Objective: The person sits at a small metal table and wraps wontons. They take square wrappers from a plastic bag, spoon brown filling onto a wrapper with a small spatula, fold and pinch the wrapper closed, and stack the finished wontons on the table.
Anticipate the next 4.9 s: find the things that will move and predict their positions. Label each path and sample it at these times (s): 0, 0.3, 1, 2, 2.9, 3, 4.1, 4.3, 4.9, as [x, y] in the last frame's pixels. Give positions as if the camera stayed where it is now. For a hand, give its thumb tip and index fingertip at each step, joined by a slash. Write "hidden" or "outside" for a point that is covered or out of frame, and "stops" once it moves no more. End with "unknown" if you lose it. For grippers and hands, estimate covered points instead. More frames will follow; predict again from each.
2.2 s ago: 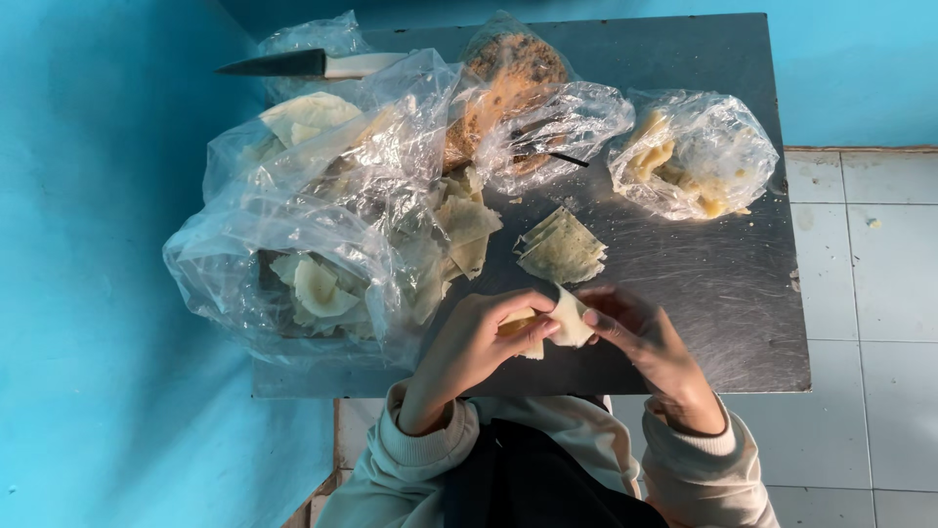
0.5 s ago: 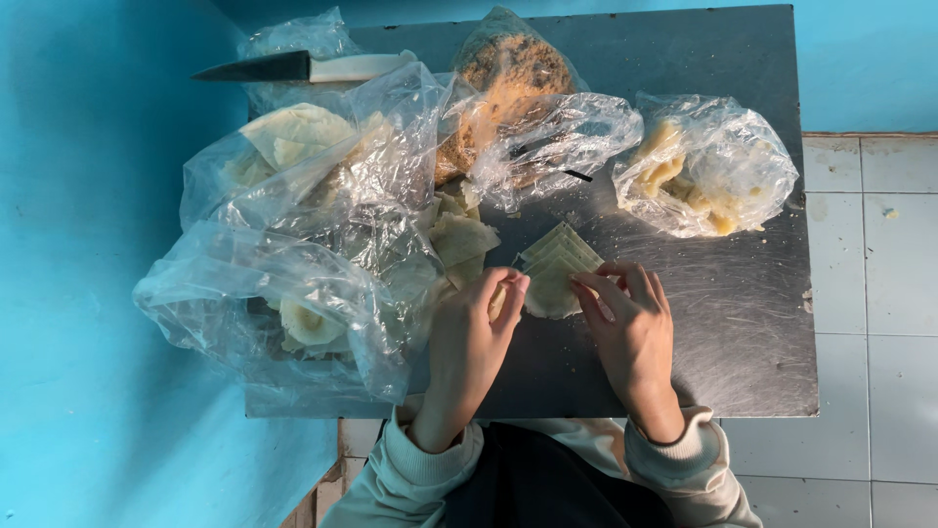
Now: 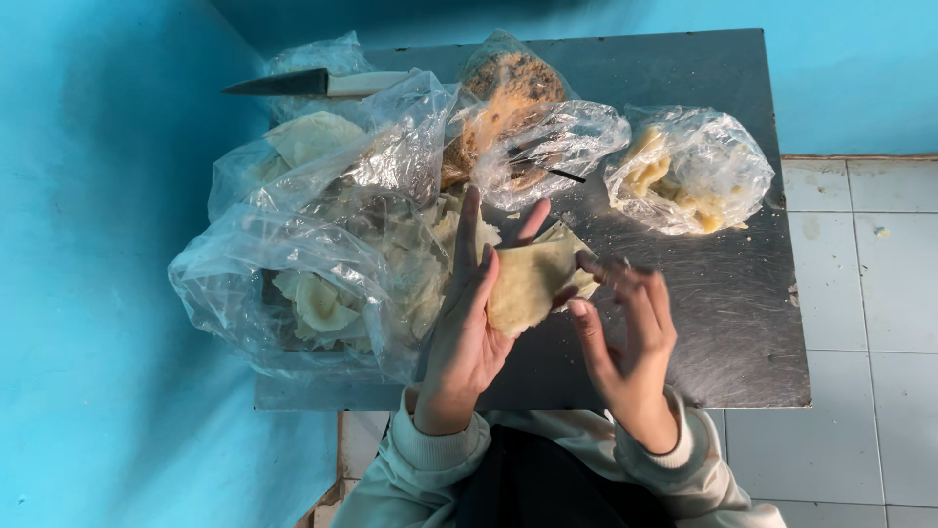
bunch of pale yellow wonton wrappers: [531, 285] [534, 321] [525, 350] [514, 291] [545, 299] [545, 300] [534, 337] [528, 344] [533, 347]
left hand: [481, 250]/[471, 188] [495, 282]/[484, 209] [465, 275]/[560, 264] [468, 323]/[533, 296] [534, 362]/[531, 286] [534, 363]/[531, 288] [518, 347]/[511, 327] [506, 354]/[514, 327] [511, 356]/[521, 331]
right hand: [573, 298]/[594, 263] [552, 304]/[557, 271] [554, 336]/[558, 309] [515, 359]/[517, 329] [548, 327]/[547, 322] [555, 326]/[550, 321] [546, 345]/[549, 336] [554, 337]/[547, 334] [576, 319]/[556, 330]

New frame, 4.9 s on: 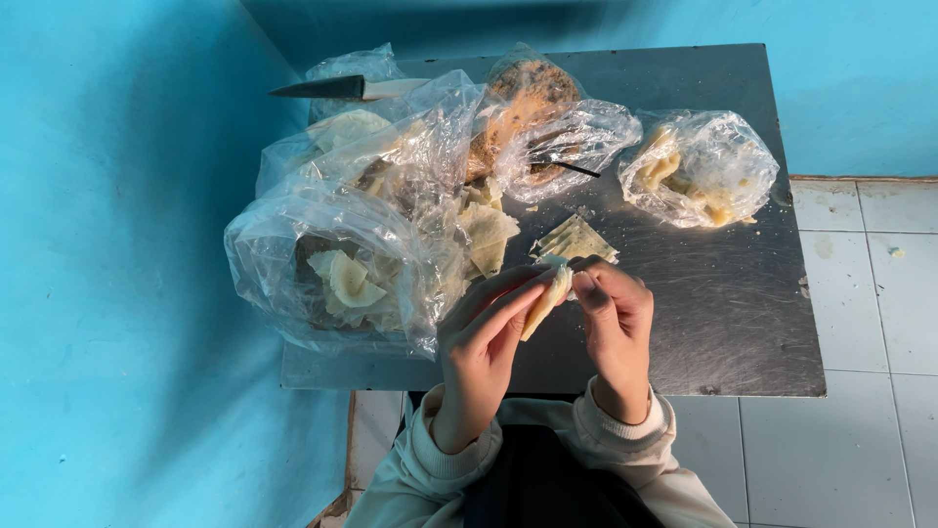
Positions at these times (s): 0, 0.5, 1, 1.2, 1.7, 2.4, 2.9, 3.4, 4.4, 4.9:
bunch of pale yellow wonton wrappers: [547, 299] [544, 297] [532, 291] [511, 284] [493, 258] [473, 242] [485, 248] [525, 291] [512, 283] [517, 274]
thin single wonton wrapper: hidden hidden hidden hidden [520, 244] [528, 259] [593, 272] [586, 274] [567, 288] [564, 272]
left hand: [529, 301]/[538, 274] [522, 300]/[536, 276] [511, 295]/[522, 270] [507, 287]/[511, 272] [482, 264]/[495, 249] [430, 252]/[447, 221] [434, 249]/[449, 233] [561, 283]/[553, 300] [549, 277]/[536, 282] [547, 268]/[532, 266]
right hand: [585, 278]/[567, 291] [589, 284]/[574, 276] [568, 281]/[557, 282] [546, 286]/[543, 285] [535, 269]/[525, 254] [540, 267]/[543, 266] [616, 277]/[621, 271] [594, 287]/[600, 265] [599, 312]/[590, 294] [603, 304]/[595, 286]

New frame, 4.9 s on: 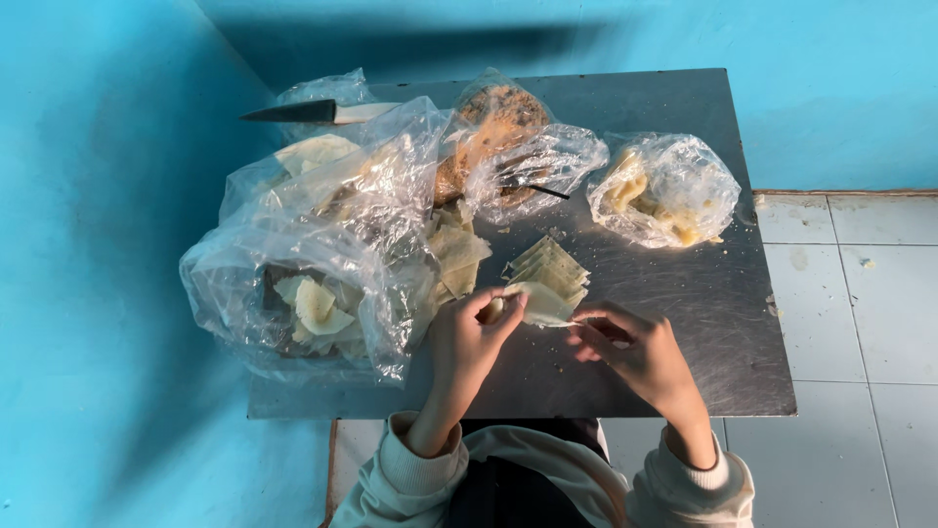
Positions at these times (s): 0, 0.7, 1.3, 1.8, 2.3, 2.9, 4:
thin single wonton wrapper: [541, 305] [556, 276] [549, 270] [548, 265] [543, 260] [538, 258] [558, 278]
left hand: [523, 303]/[509, 300] [535, 296]/[519, 298] [532, 293]/[523, 285] [533, 295]/[523, 281] [529, 295]/[520, 283] [519, 300]/[514, 287] [516, 309]/[499, 319]
right hand: [582, 338]/[574, 319] [581, 312]/[587, 295] [578, 307]/[580, 292] [578, 306]/[581, 290] [576, 310]/[579, 293] [570, 309]/[573, 291] [599, 307]/[604, 285]

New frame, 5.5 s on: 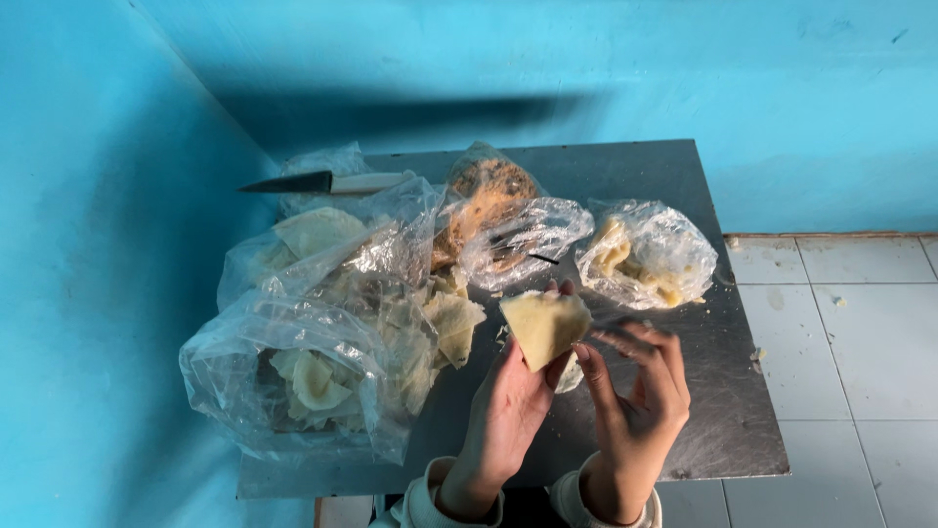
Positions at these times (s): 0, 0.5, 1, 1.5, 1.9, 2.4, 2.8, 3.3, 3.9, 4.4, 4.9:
bunch of pale yellow wonton wrappers: [544, 326] [552, 347] [550, 353] [547, 350] [553, 354] [544, 354] [541, 360] [540, 363] [536, 351] [526, 349] [507, 350]
thin single wonton wrapper: hidden hidden hidden hidden hidden hidden hidden hidden [550, 349] [556, 353] [580, 352]
left hand: [515, 336]/[552, 294] [556, 375]/[558, 311] [552, 369]/[557, 310] [537, 364]/[555, 311] [543, 365]/[569, 322] [550, 371]/[562, 323] [515, 353]/[557, 330] [518, 350]/[563, 336] [542, 366]/[558, 324] [514, 344]/[540, 308] [484, 345]/[515, 304]
right hand: [576, 352]/[604, 333] [579, 362]/[579, 340] [600, 354]/[577, 354] [593, 359]/[575, 358] [584, 358]/[570, 361] [547, 372]/[549, 356] [537, 379]/[539, 365] [564, 388]/[558, 376] [574, 370]/[566, 358] [591, 370]/[589, 357] [637, 370]/[632, 358]

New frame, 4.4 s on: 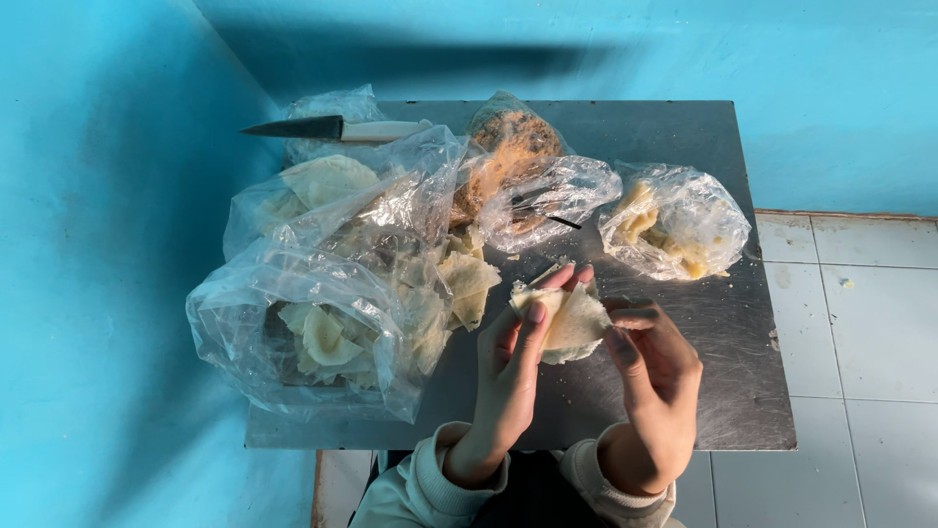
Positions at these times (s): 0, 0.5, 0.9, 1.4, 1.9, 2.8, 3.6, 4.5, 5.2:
bunch of pale yellow wonton wrappers: [545, 314] [529, 313] [525, 305] [505, 300] [367, 367] [334, 334] stops
thin single wonton wrapper: [579, 320] [599, 320] [619, 322] [631, 332] [650, 325] [586, 330] [560, 357] stops
left hand: [538, 308]/[565, 272] [508, 308]/[539, 267] [489, 296]/[527, 263] [486, 289]/[485, 260] [330, 358]/[302, 340] [558, 383]/[531, 323] [541, 361]/[536, 350] [541, 344]/[512, 343] [526, 342]/[506, 340]
right hand: [613, 338]/[610, 325] [658, 341]/[654, 328] [690, 351]/[679, 345] [701, 346]/[693, 339] [694, 336]/[686, 332] [620, 345]/[618, 333] [585, 354]/[591, 313] [582, 344]/[594, 325] [611, 337]/[620, 325]

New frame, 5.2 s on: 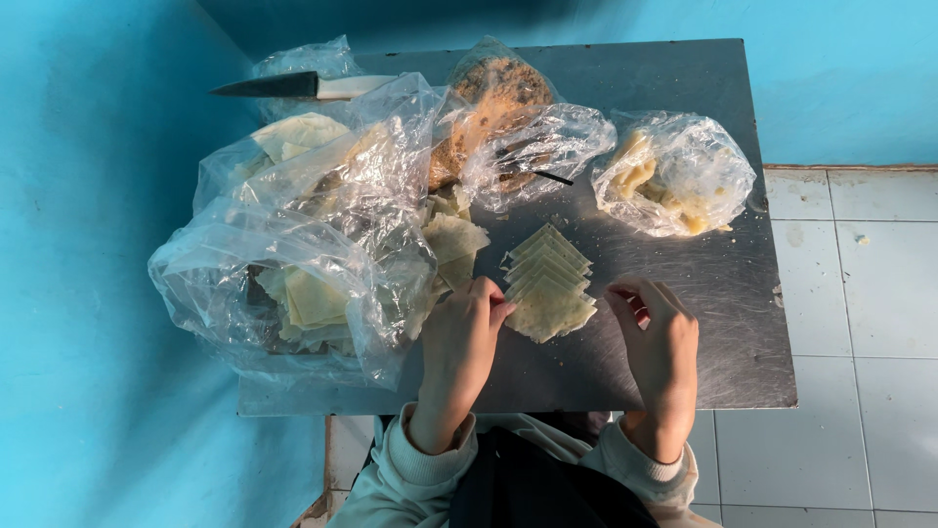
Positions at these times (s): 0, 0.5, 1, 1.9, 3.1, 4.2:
thin single wonton wrapper: [550, 312] [547, 310] [544, 312] [546, 310] [545, 311] [530, 318]
left hand: [516, 302]/[496, 301] [521, 309]/[503, 310] [515, 302]/[493, 302] [510, 290]/[498, 293] [519, 310]/[501, 311] [540, 417]/[555, 407]
right hand: [605, 295]/[614, 282] [582, 311]/[594, 303] [582, 309]/[596, 297] [581, 295]/[591, 287] [580, 320]/[596, 314] [628, 224]/[647, 178]

